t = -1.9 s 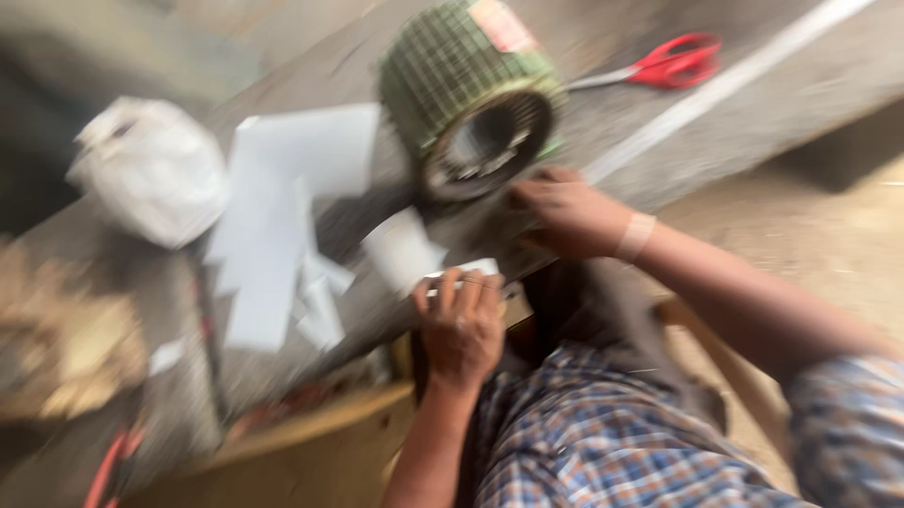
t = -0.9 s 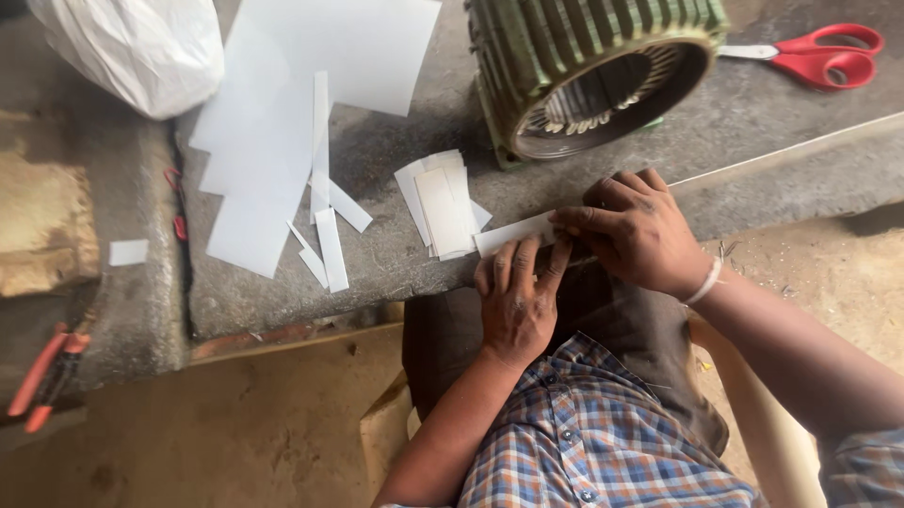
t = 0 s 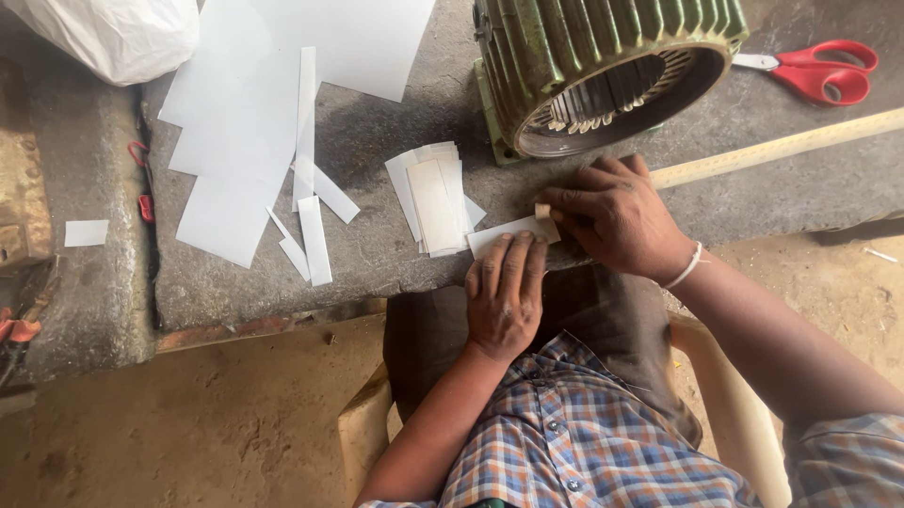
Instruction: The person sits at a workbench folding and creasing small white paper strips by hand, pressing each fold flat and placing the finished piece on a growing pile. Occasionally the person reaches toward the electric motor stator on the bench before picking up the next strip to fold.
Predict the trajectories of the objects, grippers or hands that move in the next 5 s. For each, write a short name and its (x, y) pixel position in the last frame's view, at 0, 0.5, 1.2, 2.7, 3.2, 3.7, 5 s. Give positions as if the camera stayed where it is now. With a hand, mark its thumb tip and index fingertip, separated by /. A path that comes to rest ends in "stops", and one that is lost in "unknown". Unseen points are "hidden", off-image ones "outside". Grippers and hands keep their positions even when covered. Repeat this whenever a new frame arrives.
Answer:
long steel ruler: (784, 147) (830, 171) (850, 177) (839, 156) (757, 188) stops
small white paper strip: (513, 236) (549, 245) (537, 233) (519, 266) (561, 340) (515, 344) (538, 277)
left hand: (538, 269)/(544, 239) (566, 282)/(579, 268) (611, 289)/(586, 243) (561, 279)/(553, 272) (562, 331)/(553, 323) (514, 342)/(511, 302) (487, 350)/(480, 310)
right hand: (561, 221)/(543, 199) (613, 215)/(598, 202) (618, 218)/(603, 199) (596, 252)/(581, 209) (583, 317)/(574, 309) (518, 372)/(503, 325) (530, 289)/(545, 269)

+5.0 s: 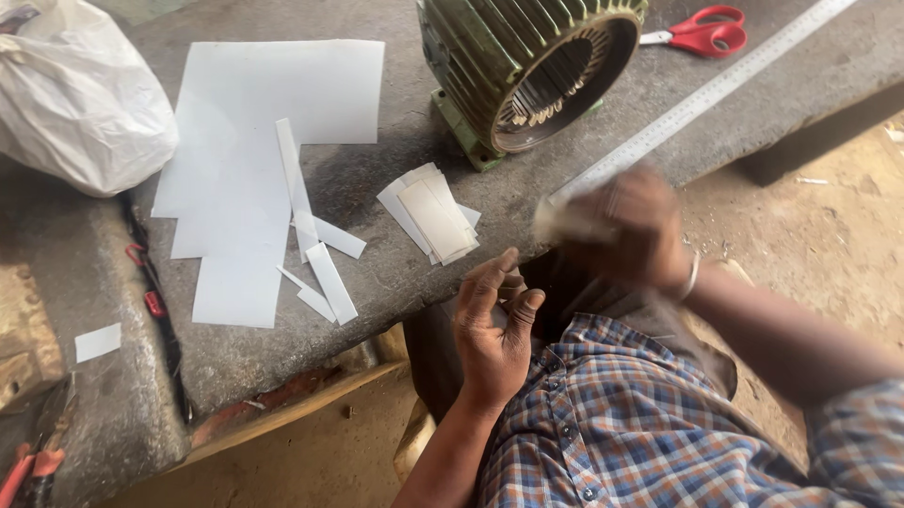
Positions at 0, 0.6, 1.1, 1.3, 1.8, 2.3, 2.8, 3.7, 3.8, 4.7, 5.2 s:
small white paper strip: (562, 220) (587, 83) hidden hidden hidden hidden hidden hidden hidden hidden hidden
small white paper strip: hidden hidden hidden hidden hidden hidden hidden (450, 215) (450, 215) (612, 327) (612, 326)
left hand: (540, 296)/(523, 261) (516, 290)/(514, 270) (508, 298)/(503, 279) (507, 297)/(502, 278) (510, 296)/(505, 279) (513, 296)/(508, 279) (514, 296)/(510, 279) (474, 296)/(428, 270) (482, 295)/(446, 256) (617, 295)/(605, 280) (609, 301)/(601, 293)
right hand: (558, 235)/(567, 210) (603, 99)/(598, 100) (582, 108)/(579, 99) (558, 91)/(565, 91) (562, 97)/(571, 101) (582, 103)/(589, 110) (579, 99)/(571, 106) (621, 168)/(630, 159) (621, 191)/(625, 177) (625, 293)/(622, 286) (616, 299)/(603, 285)

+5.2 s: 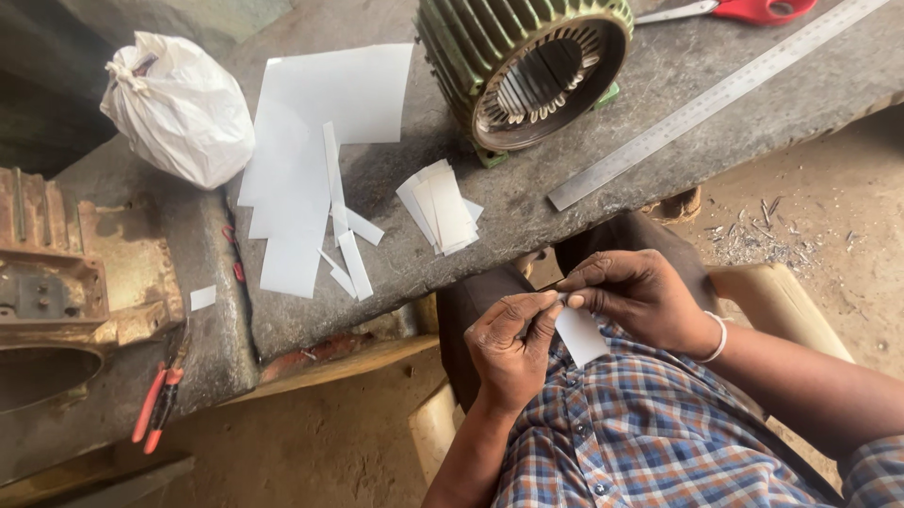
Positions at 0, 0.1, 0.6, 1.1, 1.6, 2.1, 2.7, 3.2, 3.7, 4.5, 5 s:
small white paper strip: (579, 332) (578, 332) (576, 334) (576, 324) (563, 332) (563, 327) (562, 324) (558, 323) (567, 324) (594, 269) (576, 329)
left hand: (558, 306)/(551, 296) (559, 306)/(552, 296) (558, 301)/(552, 296) (555, 301)/(553, 294) (549, 307)/(551, 306) (545, 305)/(549, 302) (551, 310)/(553, 309) (543, 303)/(543, 296) (565, 326)/(561, 326) (540, 305)/(538, 298) (561, 307)/(555, 292)
right hand: (574, 304)/(565, 288) (577, 302)/(566, 290) (572, 300)/(566, 296) (569, 292)/(562, 291) (570, 300)/(558, 310) (566, 292)/(554, 300) (564, 292)/(553, 291) (573, 308)/(566, 313) (573, 304)/(564, 310) (602, 252)/(602, 221) (577, 307)/(575, 299)

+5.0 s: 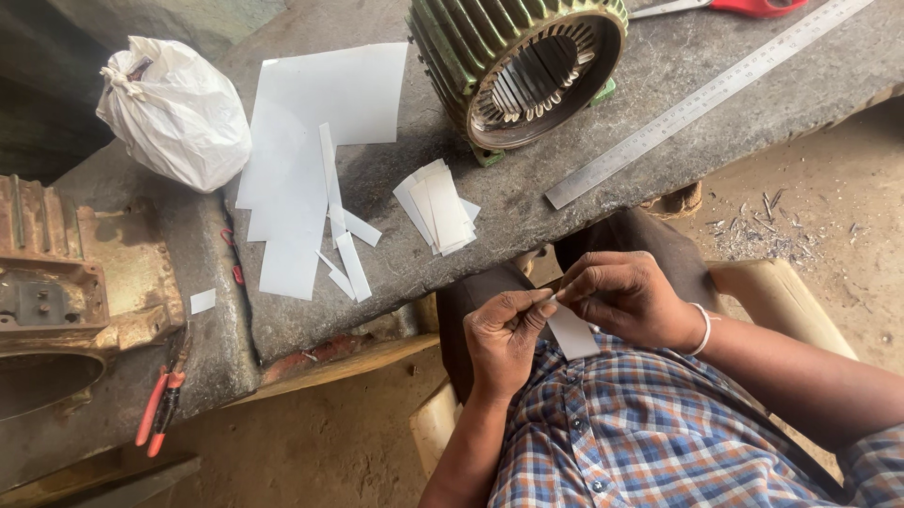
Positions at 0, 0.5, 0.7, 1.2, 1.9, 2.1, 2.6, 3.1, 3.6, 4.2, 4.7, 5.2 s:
long steel ruler: (722, 89) (722, 89) (722, 89) (722, 89) (722, 89) (722, 89) (722, 89) (766, 63) (774, 35) (759, 47) (766, 46) (808, 44)
small white paper strip: (571, 329) (569, 333) (569, 333) (566, 326) (554, 320) (556, 324) (562, 315) (514, 216) (538, 184) (531, 180) (533, 181) (559, 199)
left hand: (554, 307)/(548, 292) (552, 308)/(546, 299) (553, 308)/(547, 301) (550, 305)/(545, 300) (543, 302)/(547, 303) (546, 308)/(548, 312) (551, 301)/(551, 305) (551, 214)/(549, 207) (592, 226)/(579, 182) (568, 217)/(570, 173) (566, 213)/(549, 176) (603, 233)/(576, 210)
right hand: (571, 306)/(568, 298) (565, 306)/(557, 296) (565, 308)/(561, 301) (563, 303)/(561, 294) (562, 295)/(554, 299) (568, 302)/(559, 306) (574, 303)/(575, 302) (567, 195)/(549, 157) (588, 154)/(581, 144) (569, 154)/(548, 138) (572, 164)/(547, 143) (586, 163)/(573, 145)

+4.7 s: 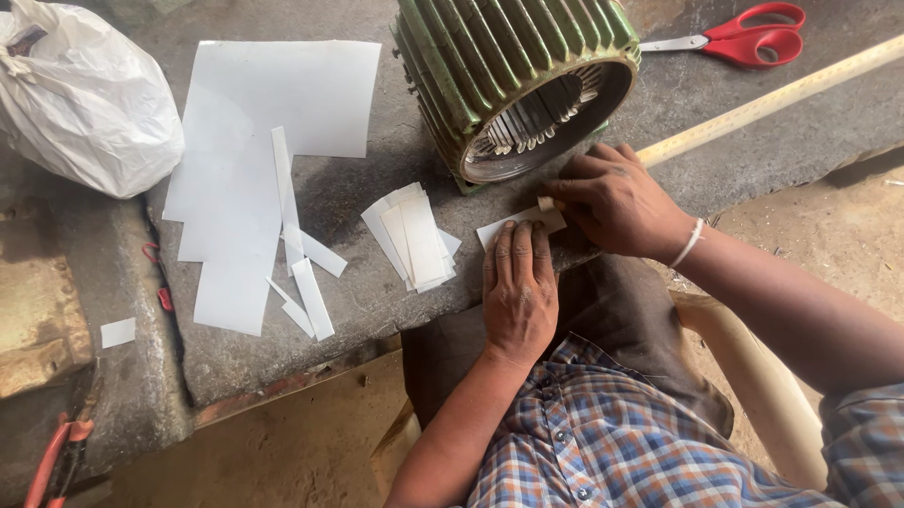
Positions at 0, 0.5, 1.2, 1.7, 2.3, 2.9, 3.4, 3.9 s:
long steel ruler: (756, 110) (797, 116) (783, 113) (756, 109) (753, 111) (756, 103) stops
small white paper strip: (520, 226) (546, 246) (528, 235) (525, 230) (522, 232) (525, 317) (550, 338) (529, 350)
left hand: (551, 261)/(537, 222) (590, 285)/(563, 259) (598, 286)/(573, 233) (562, 271)/(570, 230) (562, 269)/(549, 230) (562, 324)/(555, 313) (546, 349)/(536, 316) (506, 367)/(499, 333)
right hand: (562, 212)/(538, 188) (581, 217)/(570, 199) (584, 228)/(565, 209) (558, 204)/(541, 182) (579, 234)/(555, 208) (581, 314)/(564, 278) (560, 365)/(543, 338) (517, 384)/(509, 332)

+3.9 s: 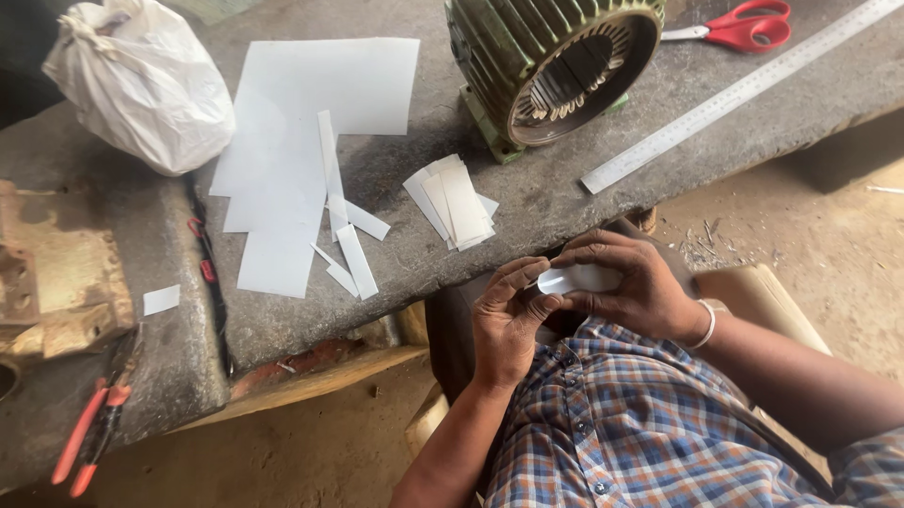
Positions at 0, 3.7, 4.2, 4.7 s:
left hand: (555, 297)/(547, 266) (531, 292)/(529, 261) (530, 291)/(530, 262) (513, 283)/(496, 247)

